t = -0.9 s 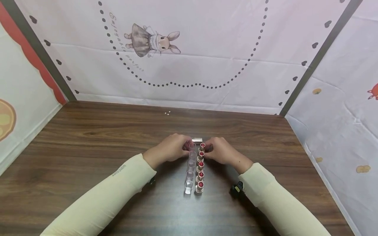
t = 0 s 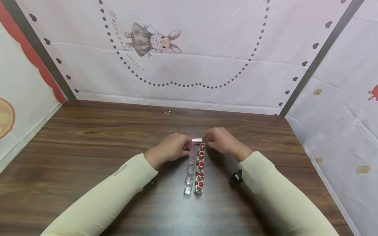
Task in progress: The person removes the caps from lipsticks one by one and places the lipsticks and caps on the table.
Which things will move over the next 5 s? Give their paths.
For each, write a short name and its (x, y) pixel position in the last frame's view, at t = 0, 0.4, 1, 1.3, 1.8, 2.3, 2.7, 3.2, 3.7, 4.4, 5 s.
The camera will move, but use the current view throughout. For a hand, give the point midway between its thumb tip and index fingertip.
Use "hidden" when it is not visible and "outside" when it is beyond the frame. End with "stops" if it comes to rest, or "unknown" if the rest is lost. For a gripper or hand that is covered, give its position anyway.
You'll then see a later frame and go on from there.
red and gold lipstick: (201, 140) (201, 139) (201, 139) (202, 137) (212, 134) (206, 147) (205, 152) (206, 158) (200, 162) (200, 166) (200, 167)
clear plastic lipstick cap: (194, 140) (195, 140) (194, 140) (194, 137) (203, 131) (197, 144) (194, 149) (194, 156) (189, 163) (189, 166) (189, 167)
left hand: (184, 151) (184, 152) (184, 152) (184, 151) (184, 151) (181, 152) (177, 143) (188, 150) (189, 162) (190, 167) (190, 167)
right hand: (198, 141) (192, 141) (191, 142) (194, 139) (205, 137) (201, 149) (199, 156) (198, 160) (195, 165) (192, 168) (191, 167)

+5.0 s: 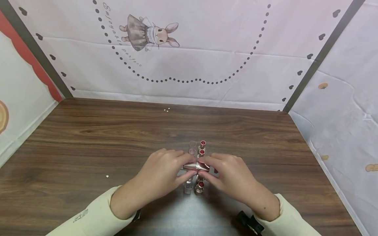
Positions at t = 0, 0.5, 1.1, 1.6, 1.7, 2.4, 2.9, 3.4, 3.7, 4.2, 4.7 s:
red and gold lipstick: (199, 167) (199, 167) (200, 167) (200, 167) (200, 167) (200, 167) (200, 166) (202, 170) (204, 178) (203, 199) (202, 202)
clear plastic lipstick cap: (188, 167) (189, 167) (189, 167) (188, 167) (188, 167) (189, 167) (189, 166) (183, 170) (179, 180) (177, 194) (181, 197)
left hand: (189, 167) (190, 167) (189, 167) (189, 167) (189, 167) (190, 167) (189, 166) (182, 170) (178, 177) (176, 193) (178, 196)

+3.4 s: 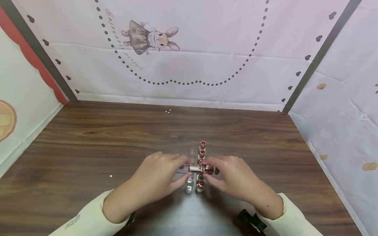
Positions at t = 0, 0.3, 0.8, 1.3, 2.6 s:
red and gold lipstick: (202, 169) (204, 177) (202, 197) (202, 200) (201, 203)
clear plastic lipstick cap: (183, 169) (180, 179) (178, 192) (181, 195) (187, 203)
left hand: (182, 169) (178, 176) (177, 191) (179, 195) (180, 202)
right hand: (195, 171) (196, 179) (193, 199) (194, 203) (192, 205)

